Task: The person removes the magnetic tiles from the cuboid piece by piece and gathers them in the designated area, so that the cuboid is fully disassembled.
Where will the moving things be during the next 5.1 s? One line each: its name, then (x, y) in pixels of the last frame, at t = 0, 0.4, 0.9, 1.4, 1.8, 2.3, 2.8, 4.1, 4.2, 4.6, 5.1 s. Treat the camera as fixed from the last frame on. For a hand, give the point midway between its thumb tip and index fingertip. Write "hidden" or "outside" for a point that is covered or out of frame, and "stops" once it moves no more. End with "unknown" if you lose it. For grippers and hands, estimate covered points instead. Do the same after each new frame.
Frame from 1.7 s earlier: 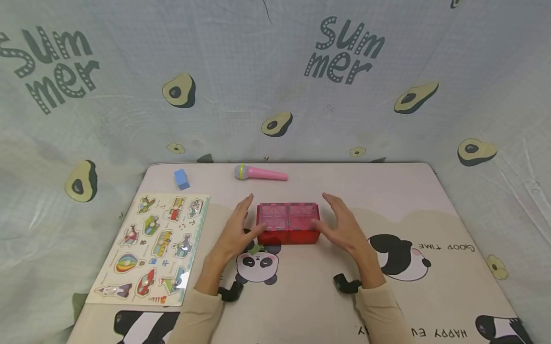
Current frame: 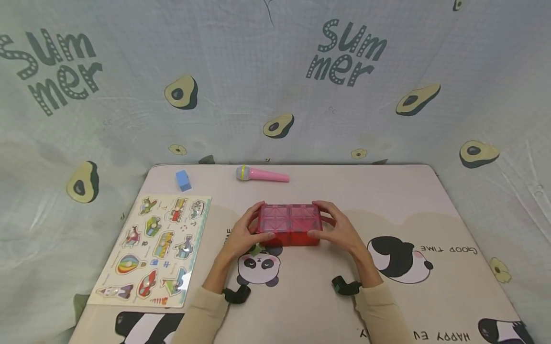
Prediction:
pink square magnetic tile: (306, 218) (305, 218) (306, 216) (305, 215) (306, 214) (305, 213) (312, 195) (335, 179) stops
right hand: (306, 217) (307, 218) (308, 216) (309, 214) (311, 209) (310, 206) (319, 190) (340, 180) stops

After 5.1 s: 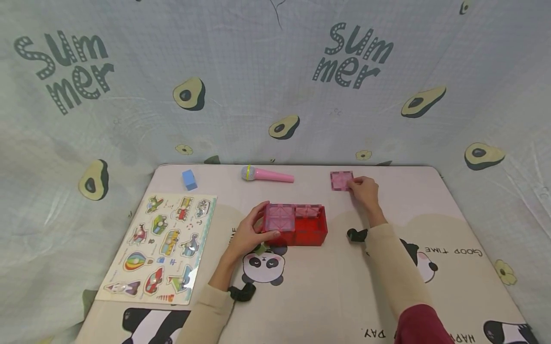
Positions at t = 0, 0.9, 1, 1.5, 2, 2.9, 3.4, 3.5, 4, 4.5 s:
right hand: (348, 182) (350, 181) (351, 180) (349, 179) (341, 181) (325, 197) (320, 207) (319, 209) (319, 213) (324, 213)

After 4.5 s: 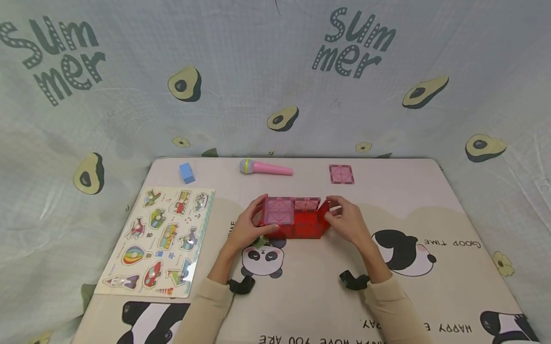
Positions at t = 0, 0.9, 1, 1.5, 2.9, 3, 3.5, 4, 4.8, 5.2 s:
red square magnetic tile: (325, 216) (329, 218) (330, 218) (331, 220) (337, 213) (338, 211) (344, 201) (357, 188) (370, 178) (372, 177)
right hand: (323, 206) (333, 210) (334, 212) (333, 215) (341, 214) (343, 212) (350, 202) (363, 190) (375, 179) (377, 177)

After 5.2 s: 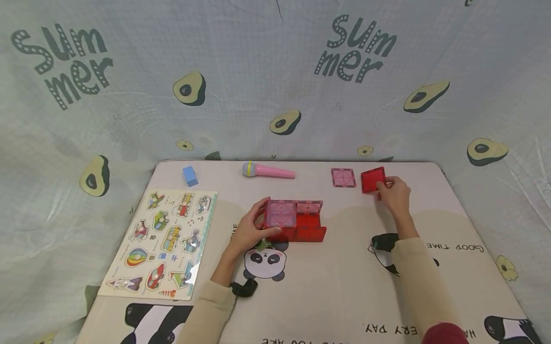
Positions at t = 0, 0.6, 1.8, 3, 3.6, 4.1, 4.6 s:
right hand: (379, 180) (380, 181) (379, 182) (374, 177) (360, 184) (349, 193) (334, 206)

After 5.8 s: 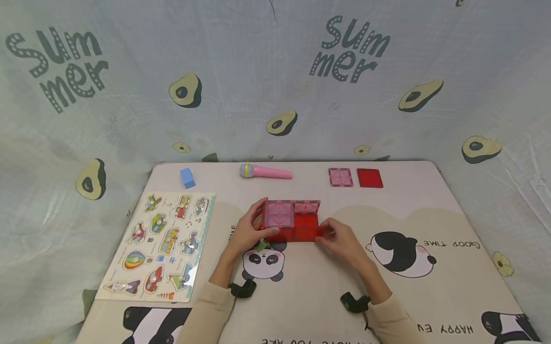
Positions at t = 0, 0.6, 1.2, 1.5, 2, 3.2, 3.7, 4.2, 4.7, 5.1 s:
red square magnetic tile: (309, 234) (309, 236) (317, 236) (321, 231) (333, 224) (376, 193) (391, 184) (400, 180) stops
right hand: (315, 235) (315, 239) (322, 238) (326, 235) (338, 228) (383, 193) (397, 184) (406, 178) stops

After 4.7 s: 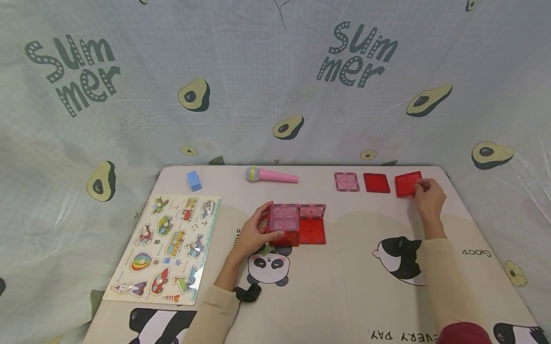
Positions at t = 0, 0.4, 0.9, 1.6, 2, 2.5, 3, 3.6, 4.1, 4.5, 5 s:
right hand: (416, 183) (412, 184) (413, 186) (414, 185) (418, 179) (412, 173) (396, 174) (368, 182) (346, 190) (332, 197) (319, 205)

